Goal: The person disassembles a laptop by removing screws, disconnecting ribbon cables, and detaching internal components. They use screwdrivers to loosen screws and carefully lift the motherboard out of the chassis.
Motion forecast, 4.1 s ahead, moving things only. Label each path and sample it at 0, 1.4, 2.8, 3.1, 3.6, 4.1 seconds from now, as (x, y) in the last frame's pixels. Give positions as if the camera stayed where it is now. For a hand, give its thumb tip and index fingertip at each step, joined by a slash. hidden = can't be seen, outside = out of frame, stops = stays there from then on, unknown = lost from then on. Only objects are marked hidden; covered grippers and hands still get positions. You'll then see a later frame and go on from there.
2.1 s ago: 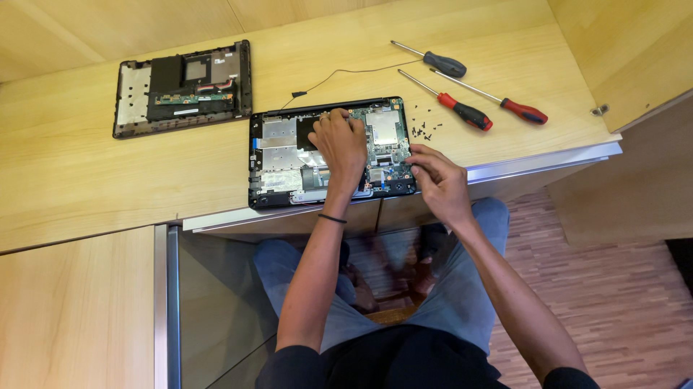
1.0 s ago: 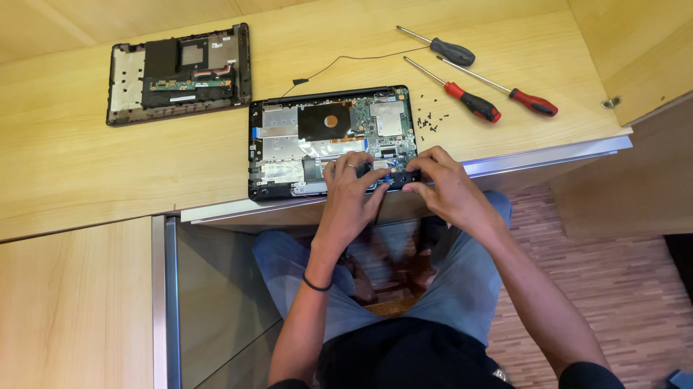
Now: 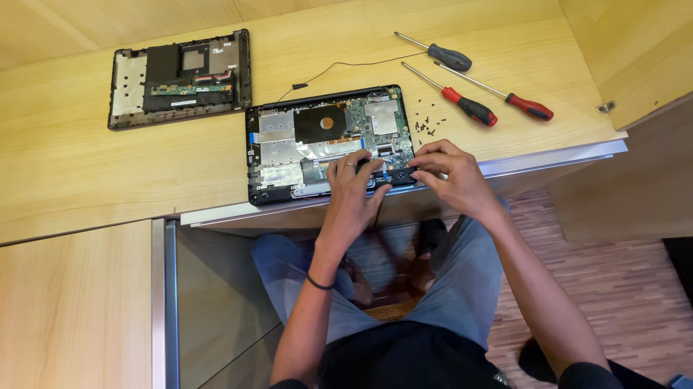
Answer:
red and black screwdriver with a thick black grip: (456, 99) (454, 100) (474, 90) stops
left hand: (387, 186)/(382, 166) (367, 179)/(367, 176) (367, 178)/(375, 173) (361, 182)/(365, 166) (361, 183)/(369, 164) (358, 176)/(361, 148)
right hand: (416, 175)/(412, 160) (460, 116)/(465, 97) (487, 99)/(501, 87) stops

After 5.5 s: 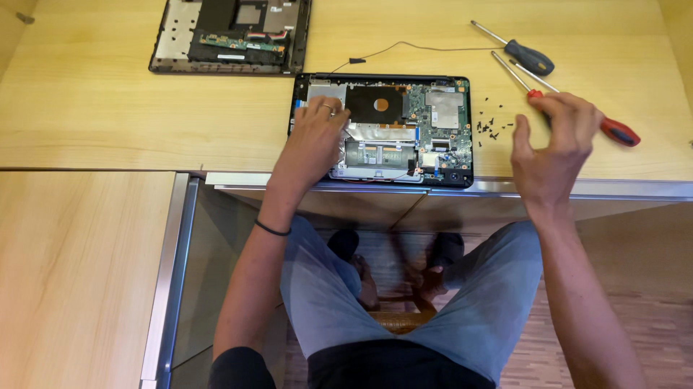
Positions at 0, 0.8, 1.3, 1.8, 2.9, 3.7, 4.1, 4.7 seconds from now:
red and black screwdriver with a thick black grip: (536, 97) (545, 111) stops
wide silver ribbon cable with blue ends: (355, 132) (352, 132) (353, 126) (354, 129) (347, 128) (341, 121) (351, 129) (351, 132)
left hand: (335, 132)/(349, 120) (326, 118)/(328, 113) (305, 121)/(315, 105) (299, 116)/(301, 109) (324, 114)/(321, 97) (330, 101)/(330, 75) (348, 131)/(347, 106) (350, 122)/(350, 119)
right hand: (522, 117)/(534, 104) (345, 122)/(345, 116) (367, 103)/(356, 109) (360, 116)/(359, 110) (354, 114)/(339, 107) (347, 120)/(340, 106) (351, 120)/(349, 115) (356, 128)/(353, 115)

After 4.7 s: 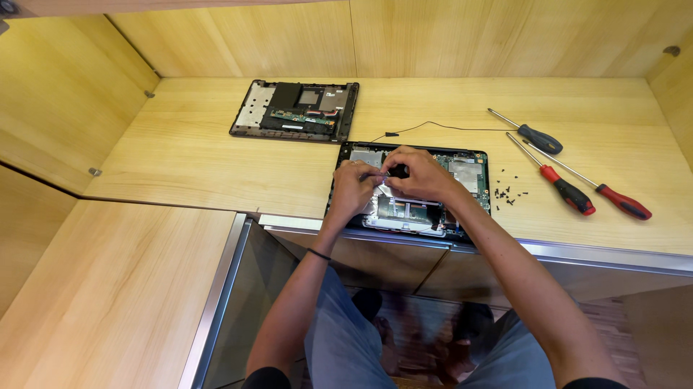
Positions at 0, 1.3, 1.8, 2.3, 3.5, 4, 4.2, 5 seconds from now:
wide silver ribbon cable with blue ends: (383, 186) (382, 189) (389, 188) (384, 187) (385, 188) (388, 167) (390, 166) (404, 175)
left hand: (382, 178)/(382, 176) (378, 175)/(380, 178) (380, 191)/(388, 188) (381, 181)/(384, 182) (378, 176)/(386, 178) (387, 168)/(354, 152) (405, 205)/(403, 202) (412, 188)/(403, 203)
right hand: (387, 183)/(385, 173) (385, 180)/(391, 182) (393, 178)/(389, 175) (388, 181)/(387, 179) (381, 180)/(390, 182) (394, 172)/(385, 161) (394, 170)/(386, 158) (412, 184)/(406, 177)

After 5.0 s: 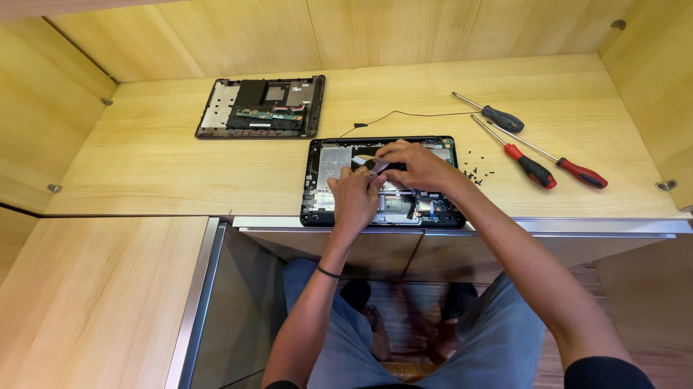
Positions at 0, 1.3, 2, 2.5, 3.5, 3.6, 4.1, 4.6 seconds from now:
wide silver ribbon cable with blue ends: (375, 165) (328, 150) (362, 163) (387, 78) (380, 121) stops
left hand: (383, 178)/(377, 194) (341, 146)/(355, 163) (369, 158)/(374, 161) (373, 131)/(359, 116) (410, 194)/(412, 183) (412, 192)/(413, 186) (409, 194)/(411, 191) (402, 193)/(407, 192)
right hand: (383, 174)/(377, 168) (384, 193)/(389, 188) (409, 134)/(397, 134) (430, 104)/(433, 92) (434, 172)/(426, 165) (434, 177)/(427, 172) (427, 188)/(424, 192) (430, 185)/(419, 191)

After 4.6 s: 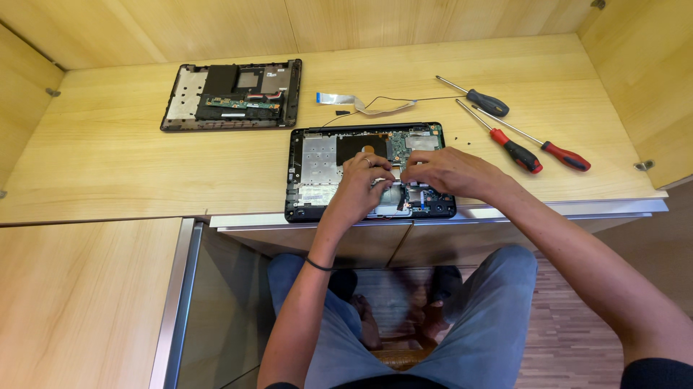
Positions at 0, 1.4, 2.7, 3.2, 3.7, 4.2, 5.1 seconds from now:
left hand: (389, 184)/(393, 183) (361, 188)/(362, 189) (381, 186)/(378, 187) (387, 181)/(387, 180) (383, 179)/(385, 178) (355, 174)/(355, 139) (385, 166)/(385, 158)
right hand: (416, 175)/(406, 181) (408, 177)/(405, 185) (404, 172)/(402, 169) (406, 179)/(402, 173) (408, 179)/(403, 173) (429, 152)/(424, 145) (458, 167)/(454, 144)

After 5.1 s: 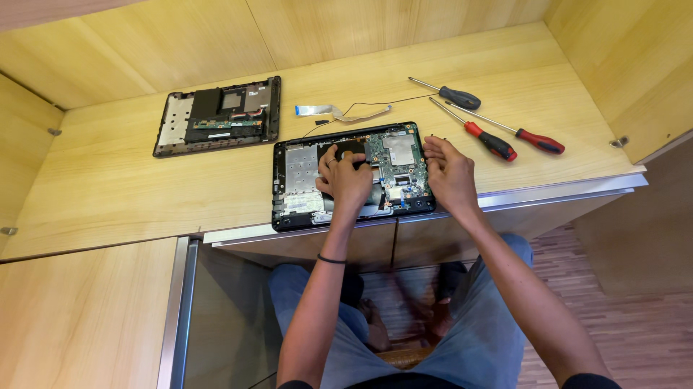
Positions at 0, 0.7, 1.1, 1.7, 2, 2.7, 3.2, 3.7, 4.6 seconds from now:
left hand: (365, 168)/(365, 160) (366, 168)/(364, 160) (367, 171)/(364, 156) (377, 167)/(365, 157) (376, 172)/(367, 158) (396, 197)/(400, 189) (405, 195)/(408, 193) (401, 192)/(402, 190) (399, 192)/(403, 190)
right hand: (433, 161)/(426, 140) (435, 172)/(424, 157) (416, 209)/(413, 193) (417, 207)/(414, 196) (421, 206)/(416, 192) (423, 187)/(418, 182) (420, 193)/(413, 175) (412, 188)/(413, 185) (409, 187)/(416, 187)

